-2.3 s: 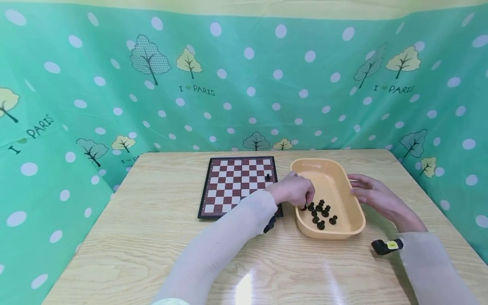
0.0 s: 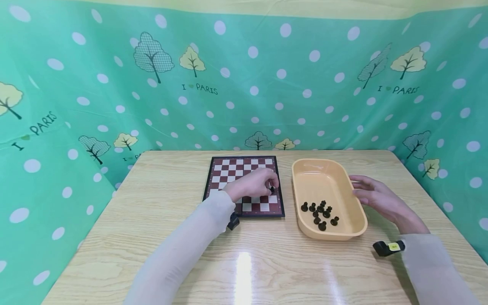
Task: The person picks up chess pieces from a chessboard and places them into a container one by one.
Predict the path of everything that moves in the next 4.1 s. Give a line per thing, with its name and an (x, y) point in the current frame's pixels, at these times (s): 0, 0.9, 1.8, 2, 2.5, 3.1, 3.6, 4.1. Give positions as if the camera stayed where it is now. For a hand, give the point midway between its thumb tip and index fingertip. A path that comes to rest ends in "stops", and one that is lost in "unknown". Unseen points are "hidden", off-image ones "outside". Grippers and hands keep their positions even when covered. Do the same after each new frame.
small black chess piece: (272, 188) (272, 187) (273, 187) (276, 184) (296, 181) (318, 188) (321, 196) (321, 200)
left hand: (271, 191) (270, 191) (271, 190) (274, 186) (294, 181) (316, 188) (318, 195) (317, 199)

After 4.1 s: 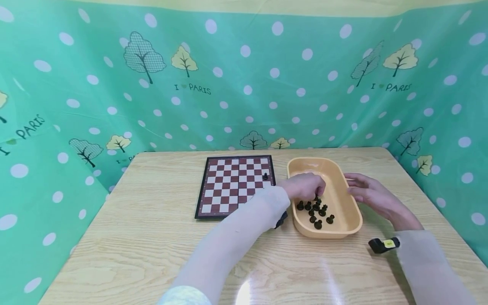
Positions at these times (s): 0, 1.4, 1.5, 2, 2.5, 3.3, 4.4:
left hand: (312, 197) (313, 193) (312, 194) (306, 194) (285, 189) (263, 177) (265, 176)

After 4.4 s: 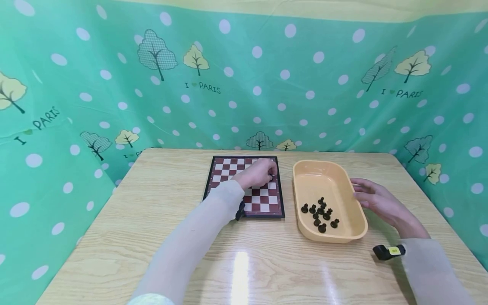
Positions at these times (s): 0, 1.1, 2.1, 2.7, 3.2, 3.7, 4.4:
small black chess piece: (271, 177) (281, 175) (313, 191) (314, 198) stops
left hand: (270, 176) (281, 174) (313, 191) (312, 197) stops

